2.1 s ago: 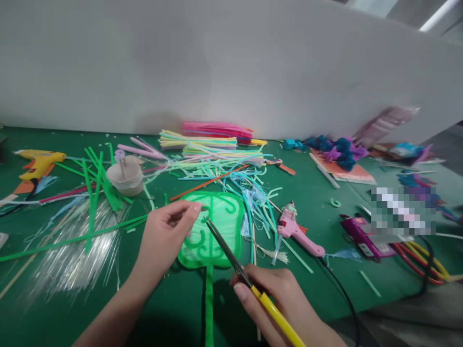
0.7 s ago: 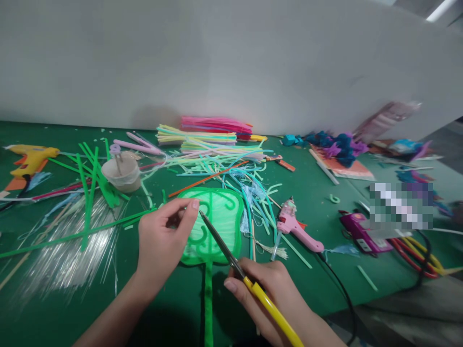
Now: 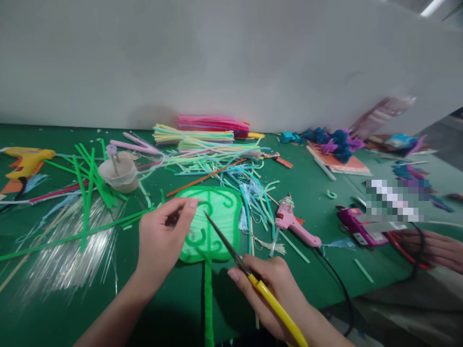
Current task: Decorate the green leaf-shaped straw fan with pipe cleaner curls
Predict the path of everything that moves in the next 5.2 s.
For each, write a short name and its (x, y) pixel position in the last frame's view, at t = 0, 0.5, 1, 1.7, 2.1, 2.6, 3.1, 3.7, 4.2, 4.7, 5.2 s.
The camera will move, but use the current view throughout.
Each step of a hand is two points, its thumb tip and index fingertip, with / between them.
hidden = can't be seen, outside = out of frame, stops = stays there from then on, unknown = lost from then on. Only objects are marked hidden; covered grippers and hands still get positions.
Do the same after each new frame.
scissors with yellow and red handles: (248, 273) (262, 254) (261, 259) (258, 266) (276, 217) (274, 209) (270, 217) (269, 216) (267, 216) (284, 207) (281, 211)
green pipe cleaner curl: (202, 208) (197, 240) (201, 237) (203, 205) (226, 219) (227, 214) (227, 219) (227, 218) (226, 220) (232, 207) (241, 206)
left hand: (196, 201)/(199, 207) (201, 225)/(199, 224) (204, 234)/(198, 241) (206, 209)/(187, 232) (223, 227)/(205, 249) (222, 226)/(224, 207) (220, 227)/(230, 228) (222, 228)/(231, 229) (223, 231)/(231, 229) (226, 225)/(220, 228) (231, 227)/(227, 244)
right hand: (232, 271)/(253, 291) (250, 269)/(252, 269) unknown

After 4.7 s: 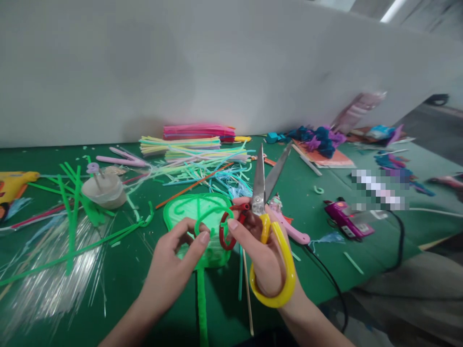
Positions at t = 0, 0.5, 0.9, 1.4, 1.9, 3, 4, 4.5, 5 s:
scissors with yellow and red handles: (259, 211) (258, 214) (259, 217) (255, 203) (239, 207) (234, 174) stops
green pipe cleaner curl: (212, 215) (220, 213) (216, 216) (217, 215) (214, 223) (194, 213) (199, 222) (198, 225) (200, 229)
left hand: (208, 234)/(204, 236) (211, 236)/(210, 253) (217, 232)/(216, 247) (222, 235)/(220, 244) (209, 226)/(205, 240) (193, 217)/(192, 219) (201, 221)/(199, 218) (201, 219)/(200, 224) (202, 221)/(201, 226)
right hand: (231, 218)/(236, 204) (227, 223)/(233, 206) (227, 226)/(235, 208) (226, 213)/(232, 198) (217, 224)/(219, 205) (203, 216)/(205, 226) (213, 212)/(209, 208) (206, 218)/(202, 214) (210, 216)/(204, 217)

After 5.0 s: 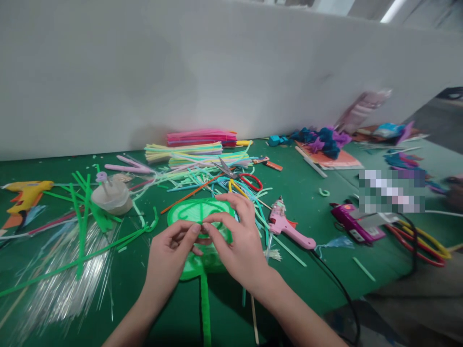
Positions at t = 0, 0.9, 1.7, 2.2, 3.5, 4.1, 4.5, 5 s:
left hand: (204, 226)/(204, 231) (202, 226)/(203, 232) (202, 222)/(203, 229) (211, 230)/(210, 235) (203, 223)/(202, 233) (197, 218)/(199, 223) (206, 224)/(204, 231) (207, 225)/(205, 231)
right hand: (212, 222)/(206, 223) (215, 231)/(217, 224) (215, 228)/(217, 226) (219, 222)/(214, 227) (210, 234)/(208, 232) (216, 226)/(213, 225) (209, 224)/(208, 234) (210, 223)/(209, 234)

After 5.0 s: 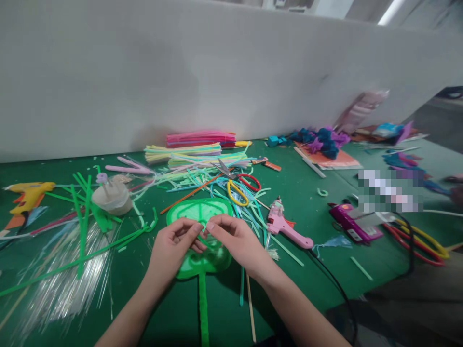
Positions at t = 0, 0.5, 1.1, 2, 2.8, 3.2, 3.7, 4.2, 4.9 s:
green pipe cleaner curl: (203, 235) (210, 225) (212, 232) (209, 226) (208, 226) (207, 227) (209, 225) (208, 222) (204, 222)
left hand: (204, 225)/(203, 231) (206, 227)/(205, 229) (211, 233)/(207, 240) (204, 225)/(202, 231) (204, 225)/(201, 229) (202, 225)/(199, 231) (204, 226)/(201, 232) (202, 225)/(198, 228) (198, 222)/(193, 224)
right hand: (207, 223)/(206, 233) (218, 217)/(217, 225) (216, 228)/(209, 221) (221, 220)/(217, 207) (221, 225)/(219, 233) (221, 222)/(214, 232) (222, 220)/(224, 231) (223, 217)/(213, 228) (208, 230)/(207, 226)

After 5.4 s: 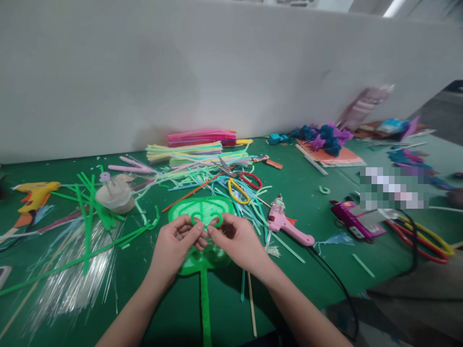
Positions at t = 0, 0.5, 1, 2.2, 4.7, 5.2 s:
green leaf-shaped fan: (203, 236) (203, 236) (203, 236) (203, 236) (201, 256) (190, 277)
green pipe cleaner curl: (205, 223) (205, 222) (202, 220) (199, 219) (200, 201) (195, 209)
left hand: (207, 224)/(202, 231) (209, 225)/(204, 232) (205, 223)/(201, 227) (204, 220)/(202, 226) (153, 270)/(154, 273) (193, 208)/(193, 204)
right hand: (208, 228)/(209, 232) (207, 225)/(210, 230) (205, 222)/(208, 231) (205, 219)/(207, 222) (214, 195)/(218, 199) (202, 207)/(205, 209)

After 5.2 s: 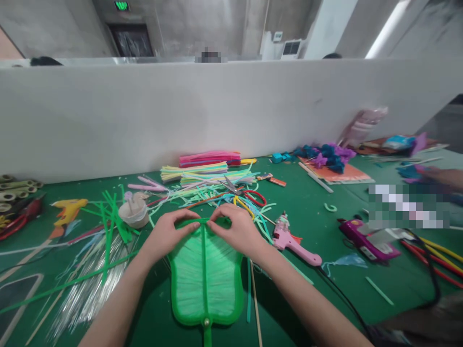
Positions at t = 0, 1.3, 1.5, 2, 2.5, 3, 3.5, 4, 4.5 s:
green pipe cleaner curl: (203, 224) (197, 242) stops
left hand: (202, 223)/(201, 219) (199, 237)/(198, 237) (198, 239)/(197, 238) (195, 240)/(194, 239) (198, 239)/(195, 239) stops
right hand: (209, 222)/(212, 224) (200, 239)/(200, 234) (201, 243)/(202, 232) (201, 253)/(203, 244) (214, 248)/(208, 250) (209, 250)/(204, 251) (213, 249)/(206, 250) (187, 264)/(188, 253) (186, 260)/(187, 252)

